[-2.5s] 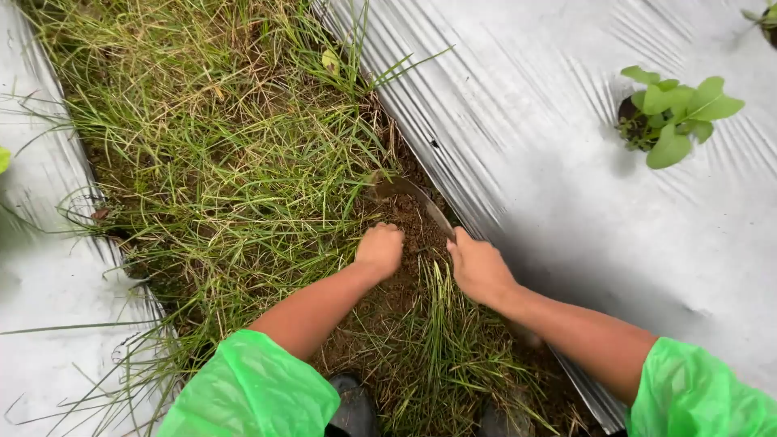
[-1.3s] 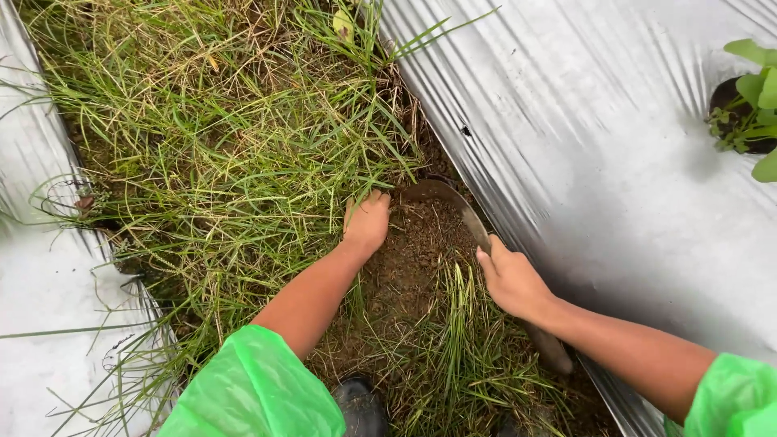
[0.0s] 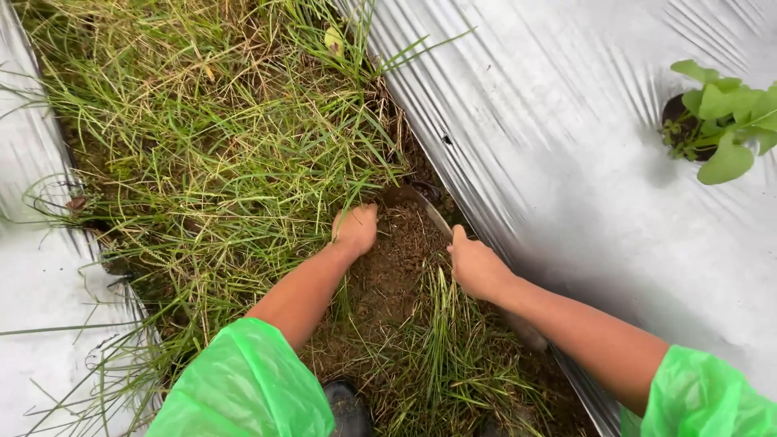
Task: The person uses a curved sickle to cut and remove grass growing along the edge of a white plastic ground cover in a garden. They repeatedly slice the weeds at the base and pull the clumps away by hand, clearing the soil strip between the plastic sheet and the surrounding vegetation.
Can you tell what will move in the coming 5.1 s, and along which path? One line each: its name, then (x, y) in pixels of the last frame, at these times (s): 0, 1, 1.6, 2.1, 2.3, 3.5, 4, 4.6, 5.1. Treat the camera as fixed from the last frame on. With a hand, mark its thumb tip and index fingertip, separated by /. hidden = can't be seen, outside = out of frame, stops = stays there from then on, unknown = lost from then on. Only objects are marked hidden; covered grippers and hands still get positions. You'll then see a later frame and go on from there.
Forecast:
curved sickle with wooden handle: (444, 226) (444, 228) (445, 235) (467, 278) (472, 251) (472, 276) (456, 249) (428, 242) (458, 252)
left hand: (374, 222)/(369, 221) (367, 226)/(370, 217) (371, 234)/(375, 230) (400, 323)/(401, 321) (389, 272)/(397, 263) (375, 224)/(373, 219) (363, 213)/(355, 219) (346, 222)/(343, 226) (346, 223)/(341, 224)
right hand: (450, 256)/(458, 236) (451, 252)/(456, 235) (456, 263)/(459, 250) (483, 311)/(482, 303) (474, 279)/(479, 269) (471, 299)/(461, 298) (454, 268)/(443, 272) (428, 257)/(430, 245) (458, 271)/(448, 281)

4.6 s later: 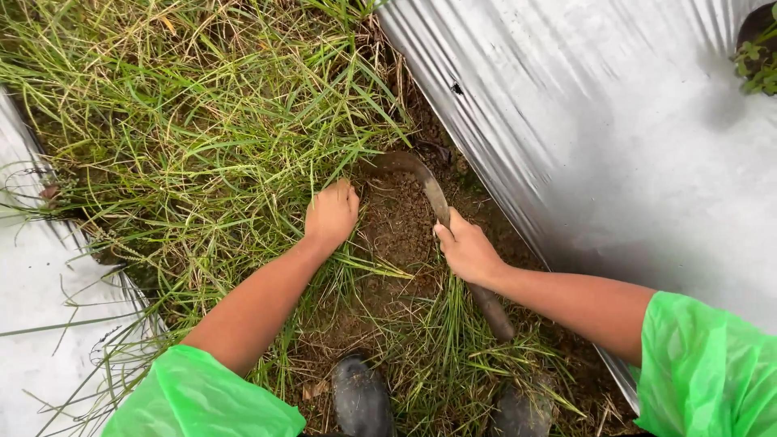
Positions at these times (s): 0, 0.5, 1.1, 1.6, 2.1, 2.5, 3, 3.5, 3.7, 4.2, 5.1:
curved sickle with wooden handle: (441, 209) (476, 220) (457, 224) (450, 221) (450, 224) (440, 218) (437, 219) (440, 215) (450, 211) stops
left hand: (348, 191)/(346, 195) (349, 192)/(343, 193) (359, 213)/(356, 208) (357, 208)/(354, 202) (355, 201)/(352, 201) (357, 203)/(354, 201) (353, 204)/(353, 204) (351, 205)/(355, 205) (352, 209)/(352, 207) (352, 208)/(352, 212) (348, 203)/(348, 204)
right hand: (442, 226)/(443, 211) (477, 241)/(465, 252) (461, 247)/(449, 244) (453, 243)/(451, 227) (446, 251)/(460, 238) (438, 244)/(451, 228) (436, 243)/(445, 231) (437, 240)/(447, 229) (449, 237)/(455, 221) (452, 236)/(462, 223) (451, 238)/(464, 222)

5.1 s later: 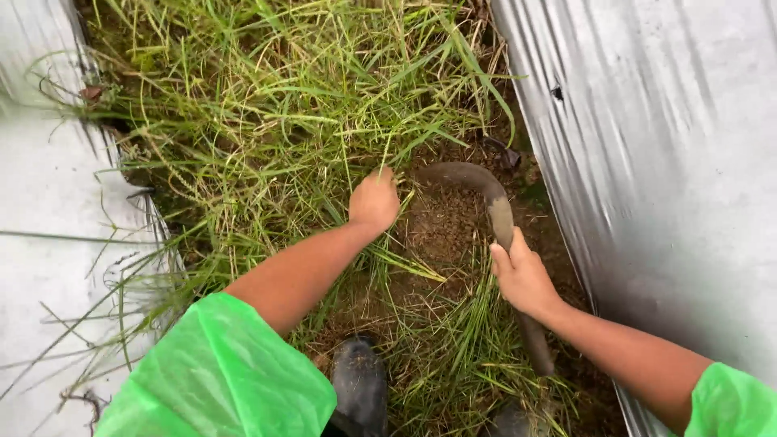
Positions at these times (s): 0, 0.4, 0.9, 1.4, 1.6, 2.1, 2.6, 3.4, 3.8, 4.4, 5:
curved sickle with wooden handle: (501, 223) (510, 220) (493, 219) (489, 210) (491, 209) (502, 239) (529, 261) (509, 249) (509, 254) (509, 284) (569, 219)
clump of long green grass: (358, 170) (363, 175) (361, 178) (352, 180) (351, 178) (354, 186) (357, 208) (343, 198) (349, 229) (348, 301) (538, 374)
left hand: (393, 185)/(390, 185) (402, 203)/(394, 195) (393, 204)/(388, 197) (384, 202)/(380, 203) (383, 204)/(379, 206) (386, 198)/(386, 196) (387, 223)/(388, 218) (379, 213)/(378, 198) (392, 243)/(386, 232) (385, 322)/(393, 310) (560, 368)/(529, 312)
right hand: (499, 246)/(512, 232) (502, 247)/(503, 244) (489, 246)/(499, 230) (489, 238)/(501, 218) (493, 238)/(503, 217) (505, 274)/(513, 253) (528, 292)/(538, 271) (512, 278)/(503, 274) (510, 281)/(502, 280) (517, 313)/(514, 294) (560, 257)/(549, 249)

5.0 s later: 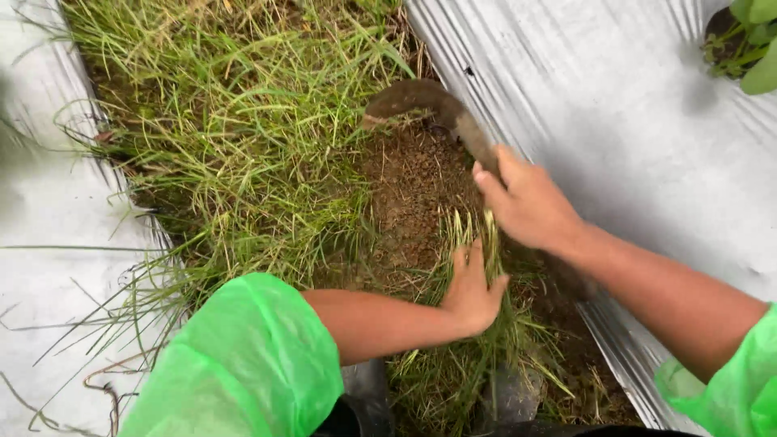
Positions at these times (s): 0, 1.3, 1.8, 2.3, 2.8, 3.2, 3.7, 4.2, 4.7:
curved sickle with wooden handle: (478, 146) (438, 234) (449, 225) (445, 231) (455, 226) (448, 211) (444, 211) (445, 209) (447, 217)
left hand: (506, 278)/(479, 244) (355, 243)/(352, 242) (358, 245)/(354, 247) (358, 247)/(353, 249) (361, 250)/(357, 253) (354, 238)/(358, 235) (348, 229)/(351, 229) (347, 235)/(353, 229) (347, 242)/(353, 228)
right hand: (477, 175)/(473, 177) (452, 255)/(450, 240) (461, 246)/(453, 240) (456, 252)/(445, 245) (466, 246)/(459, 232) (454, 230)/(451, 220) (452, 229)/(446, 218) (454, 228)/(446, 217) (456, 239)/(450, 227)

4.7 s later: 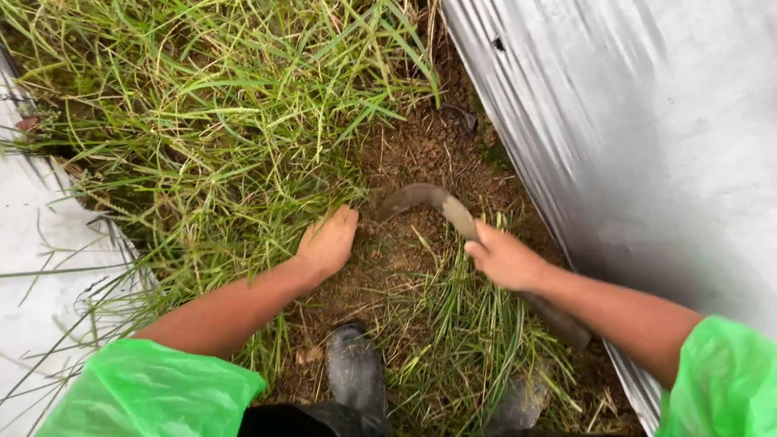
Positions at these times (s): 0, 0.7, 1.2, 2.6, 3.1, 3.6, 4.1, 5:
curved sickle with wooden handle: (461, 220) (492, 183) (466, 201) (465, 193) (458, 191) (467, 200) (493, 207) (483, 220)
left hand: (344, 236)/(350, 219) (381, 196)/(372, 189) (360, 201)/(354, 192) (353, 199)/(354, 197) (361, 194)/(355, 195) (353, 203)/(350, 206) (359, 213)/(353, 205) (348, 224)/(339, 225)
right hand: (471, 249)/(463, 229) (499, 212)/(486, 194) (471, 228)/(460, 205) (469, 220)/(461, 198) (465, 217)/(460, 196) (472, 227)/(467, 204) (492, 234)/(483, 212) (485, 246)/(473, 243)

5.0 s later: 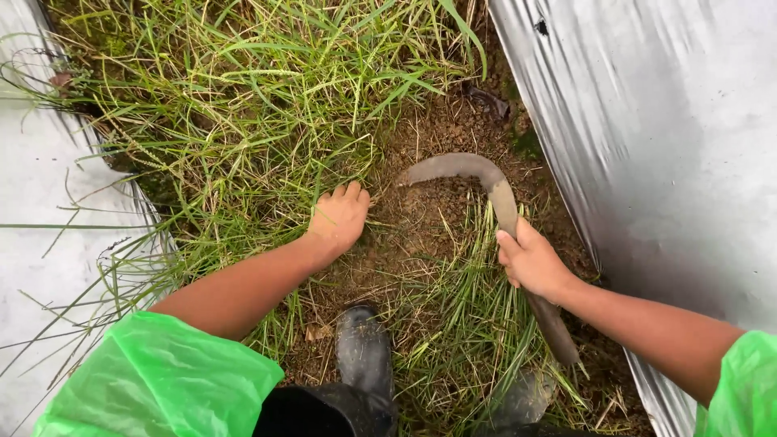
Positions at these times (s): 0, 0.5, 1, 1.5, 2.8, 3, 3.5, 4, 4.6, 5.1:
curved sickle with wooden handle: (505, 208) (488, 210) (477, 203) (469, 204) (551, 323) (581, 329) (577, 305) (593, 317) (743, 317) (635, 212)
bundle of cut grass: (490, 294) (490, 294) (490, 294) (490, 294) (490, 294) (509, 280) (507, 249) (496, 253) (489, 257) (494, 271)
left hand: (365, 205)/(357, 206) (362, 218)/(354, 204) (360, 205)/(355, 205) (356, 212)/(357, 209) (503, 286)/(460, 253) (468, 276)/(470, 262) (517, 237)/(489, 212) (501, 223)/(486, 244) (491, 232)/(469, 255) (479, 272)/(469, 251)
right hand: (505, 233)/(492, 230) (489, 236)/(477, 222) (480, 231)/(473, 209) (472, 233)/(466, 219) (564, 362)/(561, 324) (577, 355)/(567, 326) (565, 332)/(559, 336) (582, 349)/(567, 351) (707, 346)/(682, 341) (643, 250)/(645, 244)

